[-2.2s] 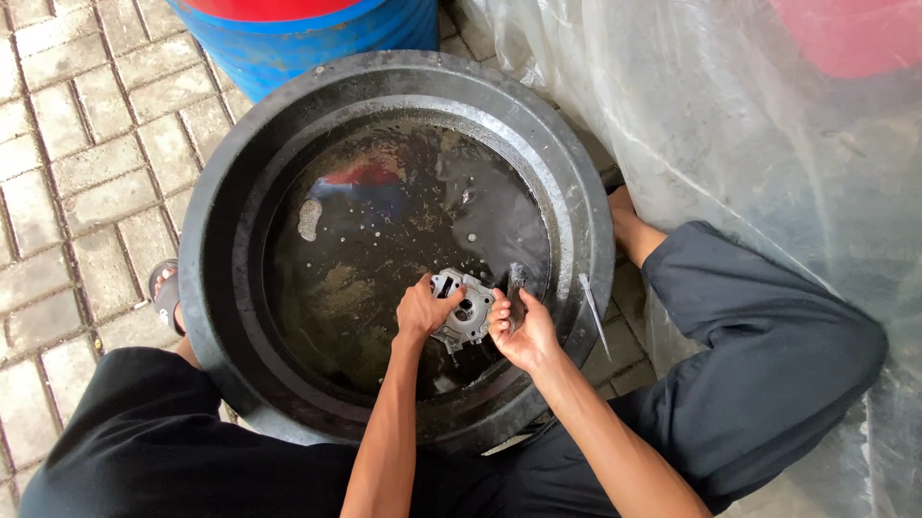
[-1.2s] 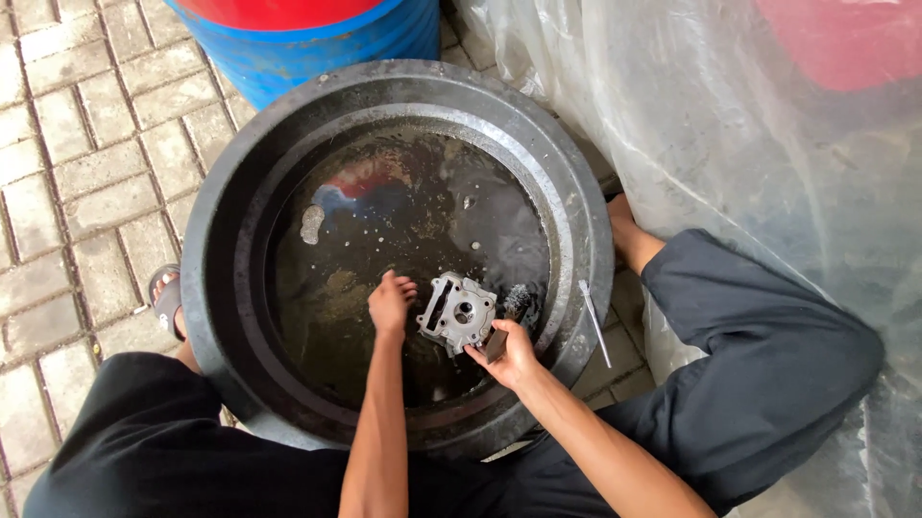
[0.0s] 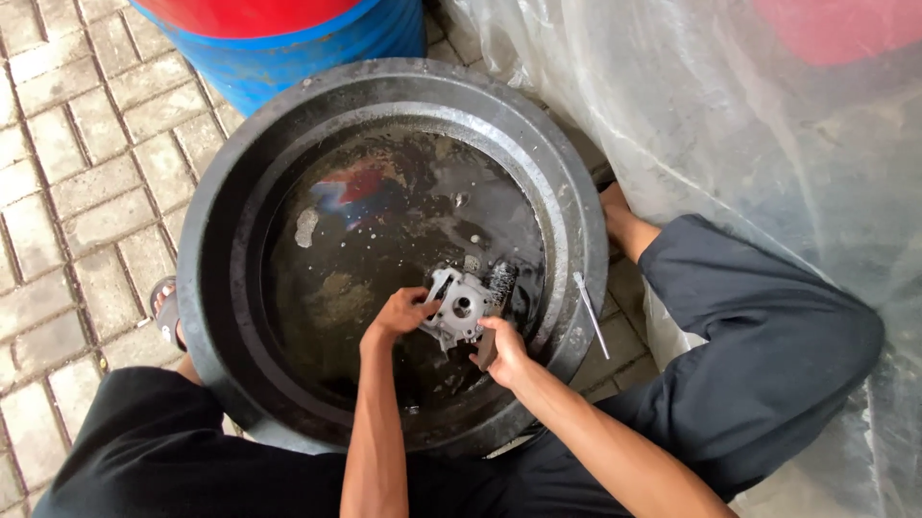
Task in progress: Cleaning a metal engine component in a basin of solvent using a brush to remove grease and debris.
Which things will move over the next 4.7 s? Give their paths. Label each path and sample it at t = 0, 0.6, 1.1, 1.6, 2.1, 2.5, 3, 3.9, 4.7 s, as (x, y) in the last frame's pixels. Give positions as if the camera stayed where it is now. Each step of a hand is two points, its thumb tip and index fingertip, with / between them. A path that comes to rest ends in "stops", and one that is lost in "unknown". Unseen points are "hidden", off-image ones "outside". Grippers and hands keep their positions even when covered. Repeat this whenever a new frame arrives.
wire brush: (494, 308) (478, 308) (472, 302) stops
left hand: (439, 305)/(432, 309) (416, 293)/(415, 305) (432, 309)/(426, 317) (381, 287)/(399, 295) (388, 252)/(413, 266) (392, 283)/(400, 294) (396, 260)/(410, 262) (426, 288)/(418, 272) (424, 286)/(429, 279)
right hand: (478, 321)/(490, 325) (461, 320)/(473, 320) (466, 319)/(461, 310) (460, 321)/(454, 312) stops

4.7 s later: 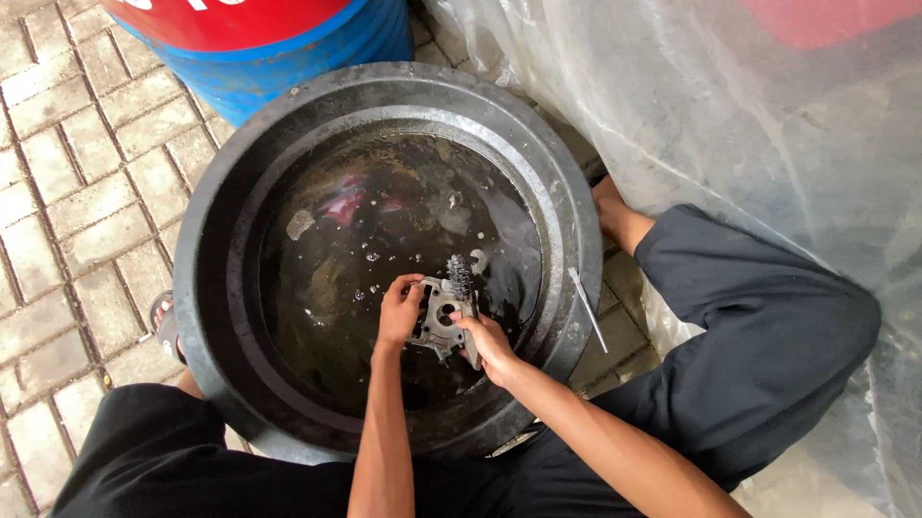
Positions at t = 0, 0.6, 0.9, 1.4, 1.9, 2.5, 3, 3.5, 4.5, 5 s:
wire brush: (464, 304) (471, 283) (484, 270) (486, 284) (466, 274) (436, 291) (437, 295) (437, 295) (431, 290) (450, 284)
left hand: (419, 288)/(424, 280) (407, 289)/(420, 318) (410, 290)/(421, 318) (410, 288)/(423, 313) (406, 288)/(423, 312) (461, 329)/(398, 296) (447, 354)/(396, 310) (451, 353)/(399, 316) (446, 349)/(409, 324) (404, 309)/(415, 308)
right hand: (453, 319)/(449, 314) (476, 312)/(480, 312) (484, 290)/(502, 278) (492, 287)/(485, 308) (479, 291)/(480, 290) (454, 327)/(439, 287) (458, 329)/(438, 287) (458, 328)/(439, 288) (447, 322)/(430, 280) (463, 309)/(452, 271)

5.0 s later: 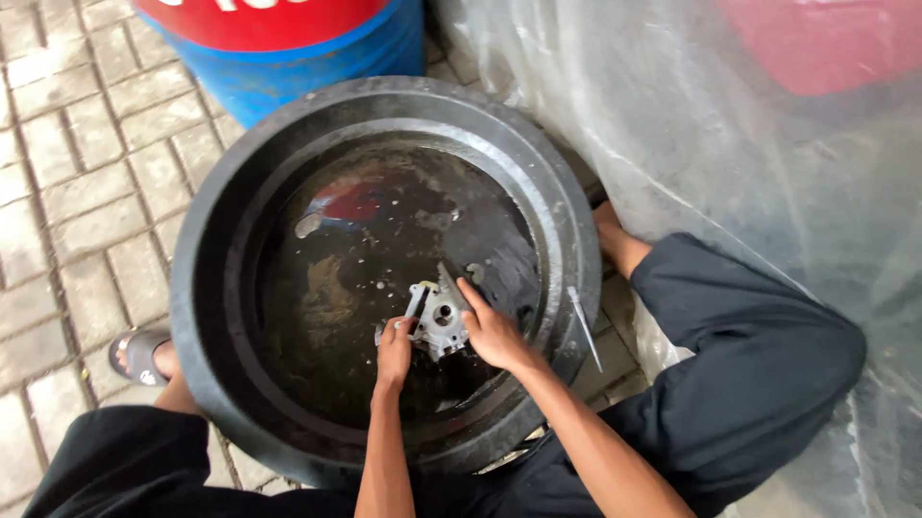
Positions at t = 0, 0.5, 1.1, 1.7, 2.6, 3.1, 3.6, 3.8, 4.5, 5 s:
wire brush: (455, 292) (454, 289) (433, 278) (436, 269) (436, 272) (430, 276) (433, 277) (433, 276) (441, 289) (439, 292)
left hand: (403, 316)/(413, 315) (405, 297)/(415, 309) (404, 297)/(420, 316) (430, 292)/(430, 313) stops
right hand: (466, 318)/(457, 279) (467, 314)/(456, 278) (444, 307)/(431, 270) (447, 299)/(436, 260) (440, 291)/(437, 254) (434, 295)/(433, 259) (436, 288)/(436, 257) (440, 298)/(441, 264) (449, 318)/(449, 280) (448, 327)/(441, 284)

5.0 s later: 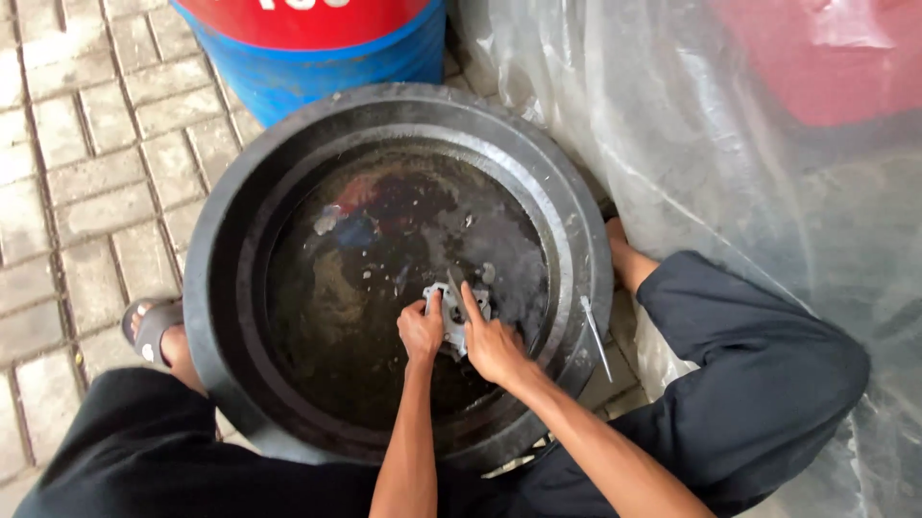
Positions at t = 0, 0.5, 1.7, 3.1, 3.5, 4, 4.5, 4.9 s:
wire brush: (460, 294) (459, 292) (455, 296) (454, 271) (452, 272) (451, 271) (448, 270) (463, 281)
right hand: (467, 328)/(461, 286) (463, 328)/(456, 284) (462, 329)/(454, 285) (465, 297)/(450, 262) (463, 297)/(446, 264) (463, 296)/(446, 265) (462, 295)/(445, 265) (477, 309)/(460, 277)

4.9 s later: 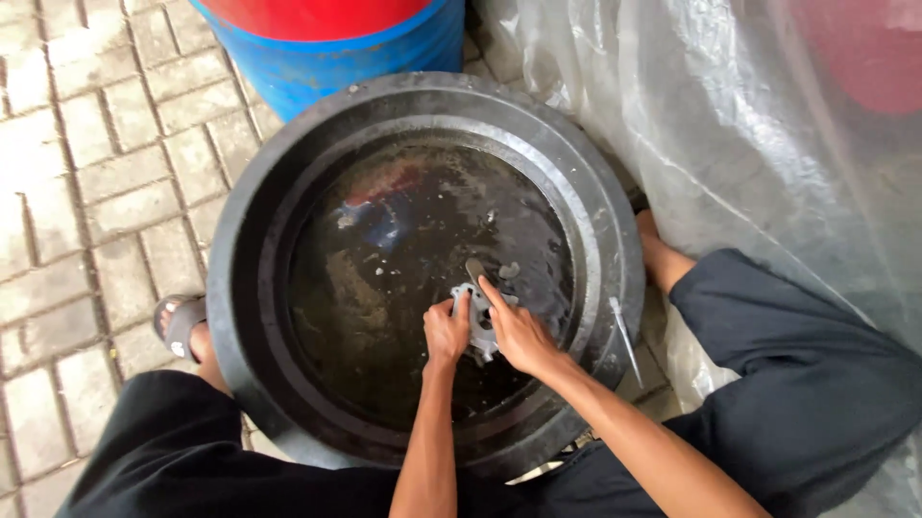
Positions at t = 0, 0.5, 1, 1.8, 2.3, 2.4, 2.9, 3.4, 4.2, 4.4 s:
right hand: (497, 314)/(479, 281) (490, 313)/(474, 278) (495, 316)/(480, 280) (507, 303)/(513, 287) (493, 309)/(488, 268) (488, 301)/(485, 261) (485, 296)/(486, 260) (487, 300)/(486, 264) (484, 299)/(481, 262) (500, 324)/(500, 283)

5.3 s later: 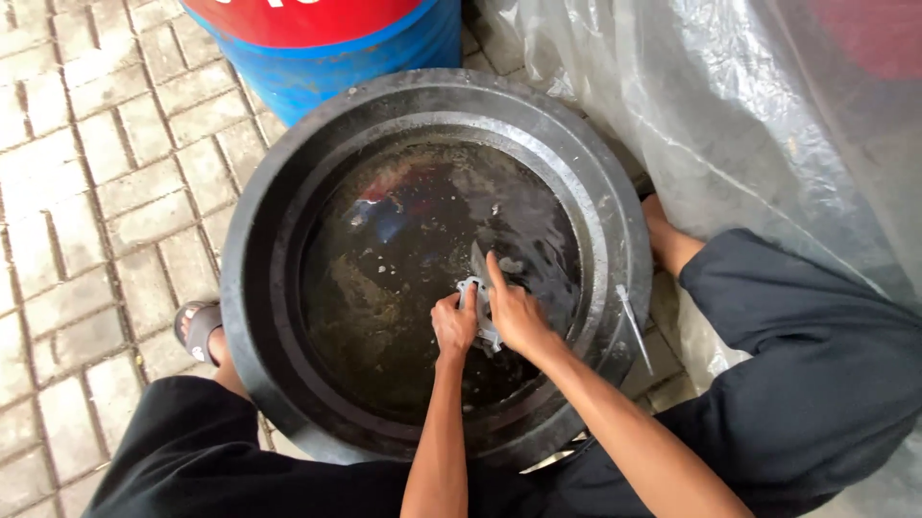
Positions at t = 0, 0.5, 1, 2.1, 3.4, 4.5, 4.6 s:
wire brush: (483, 269) (485, 273) (484, 282) (493, 287) (482, 278) (495, 288) (486, 283)
right hand: (493, 294)/(489, 254) (493, 296)/(490, 259) (497, 304)/(492, 264) (503, 315)/(499, 274) (493, 306)/(489, 262) (507, 324)/(498, 279) (499, 308)/(491, 267)

